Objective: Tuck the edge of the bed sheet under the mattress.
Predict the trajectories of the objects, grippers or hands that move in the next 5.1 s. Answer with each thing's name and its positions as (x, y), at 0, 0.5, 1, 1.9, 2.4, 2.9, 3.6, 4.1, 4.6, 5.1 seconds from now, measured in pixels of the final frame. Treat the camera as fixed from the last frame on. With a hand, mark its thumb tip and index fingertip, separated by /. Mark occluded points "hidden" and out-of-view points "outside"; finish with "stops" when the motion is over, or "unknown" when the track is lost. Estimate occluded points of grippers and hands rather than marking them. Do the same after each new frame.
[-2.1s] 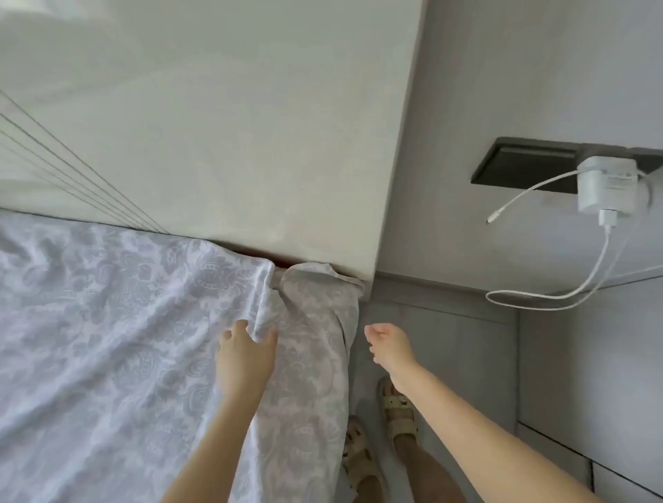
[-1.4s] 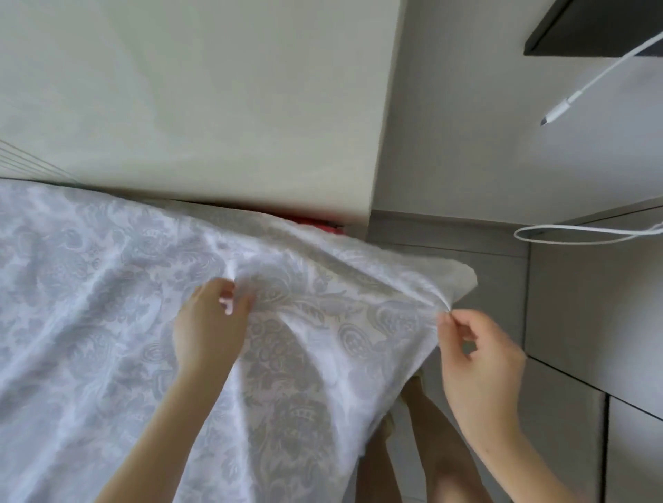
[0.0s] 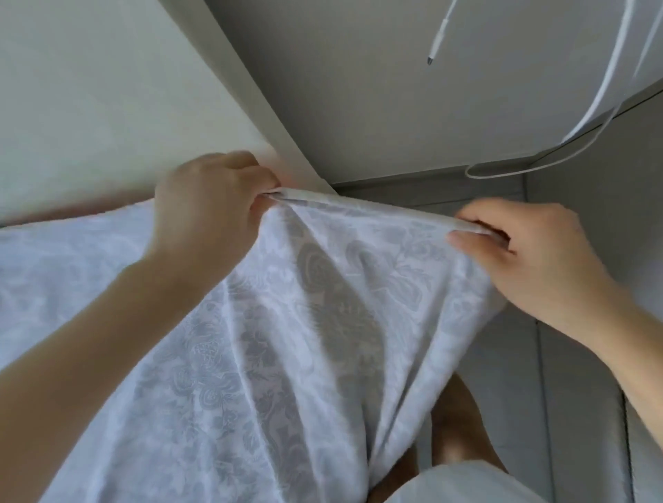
grey floral bed sheet: (249, 353) (188, 350) (125, 349) (27, 406) (51, 410) (207, 380) (207, 380) outside outside outside
left hand: (268, 189)/(270, 190) (238, 259)/(244, 246) (225, 263)/(209, 244) (199, 353)/(166, 342) (197, 357)/(168, 342) (275, 478)/(256, 471) outside outside outside outside
right hand: (451, 229)/(456, 242) (376, 227)/(380, 214) (293, 216)/(298, 208) (156, 218)/(127, 199) (221, 234)/(231, 229) (239, 362)/(243, 340) outside outside outside outside

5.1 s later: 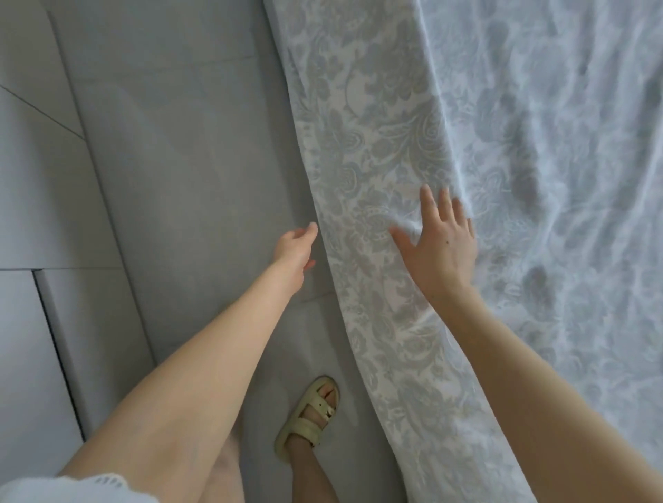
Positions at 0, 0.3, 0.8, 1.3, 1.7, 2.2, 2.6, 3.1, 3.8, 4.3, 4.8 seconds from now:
grey floral bed sheet: (508, 228) (508, 228) (508, 228) outside outside (463, 12) (463, 12) outside outside outside outside
left hand: (314, 221)/(307, 230) (287, 117)/(289, 127) outside outside outside outside outside outside outside outside outside
right hand: (394, 223)/(427, 185) (353, 86)/(384, 62) outside outside outside outside outside outside outside outside outside

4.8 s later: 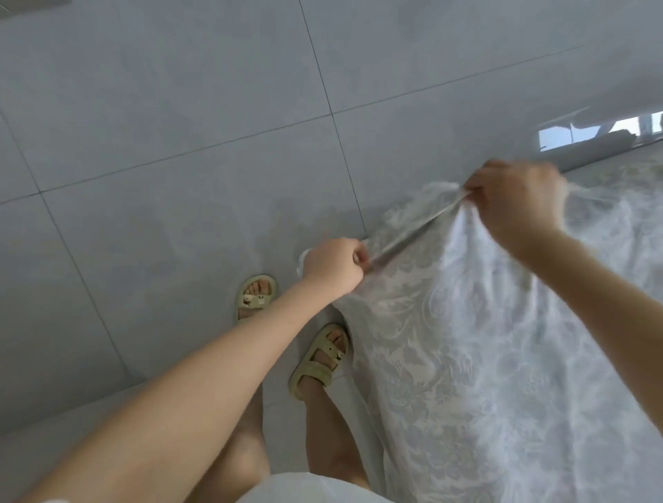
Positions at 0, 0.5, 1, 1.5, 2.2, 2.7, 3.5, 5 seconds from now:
grey floral bed sheet: (518, 342) (514, 336) (612, 390) (576, 480) (576, 480) (576, 480) (576, 480) outside
left hand: (354, 256)/(361, 258) (332, 192)/(309, 173) (418, 299)/(397, 281) outside/(575, 478) outside outside outside outside
right hand: (474, 186)/(470, 188) (444, 177)/(443, 141) (467, 310)/(473, 284) outside outside outside outside outside

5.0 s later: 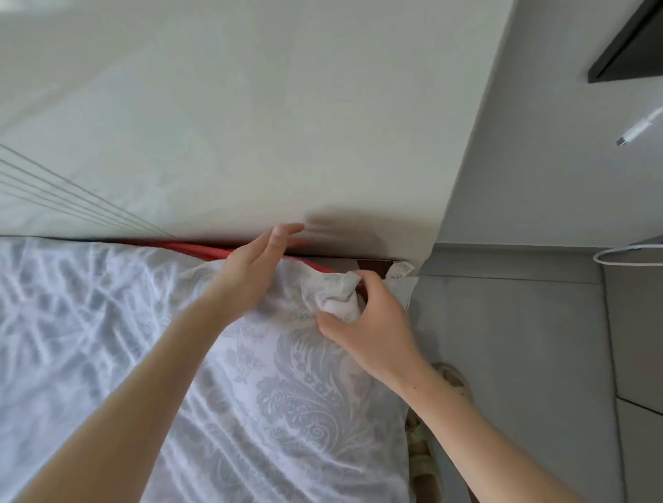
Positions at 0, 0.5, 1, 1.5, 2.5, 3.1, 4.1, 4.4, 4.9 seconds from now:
grey floral bed sheet: (207, 373) (150, 404) (164, 397) (180, 394) (215, 410) (179, 449) (255, 397) (233, 382) (254, 369)
red mattress: (202, 251) (129, 251) (136, 244) (185, 250) (142, 257) (87, 290) (202, 251) (207, 247) hidden
left hand: (287, 220)/(309, 223) (300, 210)/(307, 260) (305, 222)/(312, 257) (330, 248)/(302, 281) (358, 285)/(325, 307) (279, 309)/(274, 338) (388, 240)/(379, 261) (283, 247)/(276, 266) (332, 262)/(327, 264)
right hand: (319, 317)/(334, 285) (306, 273)/(319, 274) (367, 262)/(370, 257) (391, 252)/(392, 252) (330, 328)/(329, 312) (352, 301)/(302, 329) (342, 312)/(367, 269) (355, 307)/(362, 279) (370, 285)/(378, 279)

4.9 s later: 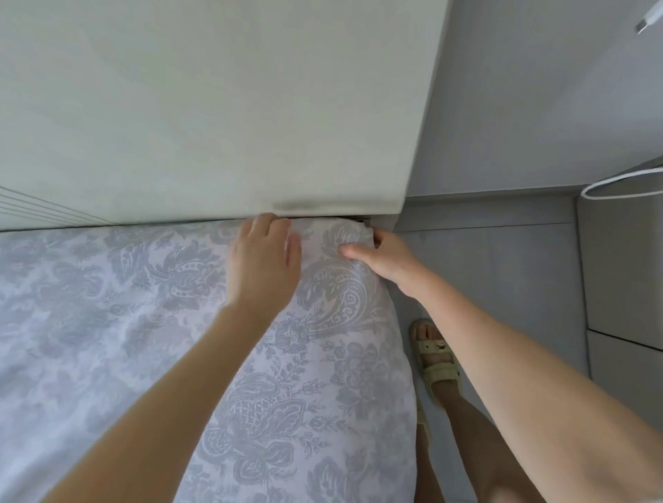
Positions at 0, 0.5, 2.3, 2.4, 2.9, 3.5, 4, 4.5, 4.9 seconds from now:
grey floral bed sheet: (207, 363) (251, 368) (261, 399) (258, 413) (256, 429) (266, 462) (271, 493) (275, 471) (279, 481)
left hand: (288, 229)/(284, 231) (328, 249)/(329, 238) (422, 333)/(386, 326) (422, 373)/(380, 358) (402, 371)/(384, 356) (405, 390)/(387, 368) (414, 440)/(374, 418) (411, 435)/(368, 408) (423, 433)/(374, 411)
right hand: (337, 251)/(345, 243) (415, 256)/(405, 255) (421, 404)/(394, 401) (419, 409)/(397, 406) (400, 398)/(358, 390) (403, 407)/(349, 418) (398, 460)/(403, 447) (391, 452)/(344, 450) (429, 470)/(400, 462)

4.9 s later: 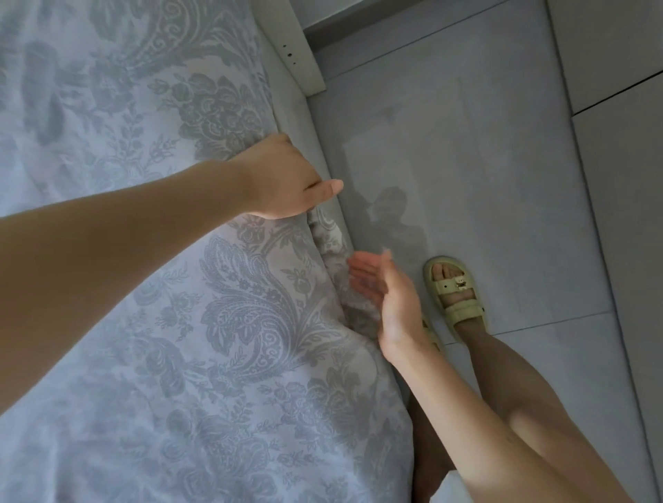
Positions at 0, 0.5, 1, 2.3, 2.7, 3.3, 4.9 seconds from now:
grey floral bed sheet: (181, 280) (183, 276) (186, 279) (238, 398) (220, 427) (245, 484) outside
left hand: (346, 183)/(300, 202) (341, 183)/(295, 202) (350, 178)/(292, 196) (374, 287)/(325, 304) (382, 345)/(332, 328) (397, 341)/(346, 333) (420, 457)/(380, 461)
right hand: (382, 251)/(350, 255) (363, 198)/(314, 212) (342, 195)/(287, 237) (381, 337)/(333, 347) (413, 359)/(352, 387) (420, 416)/(406, 411) outside

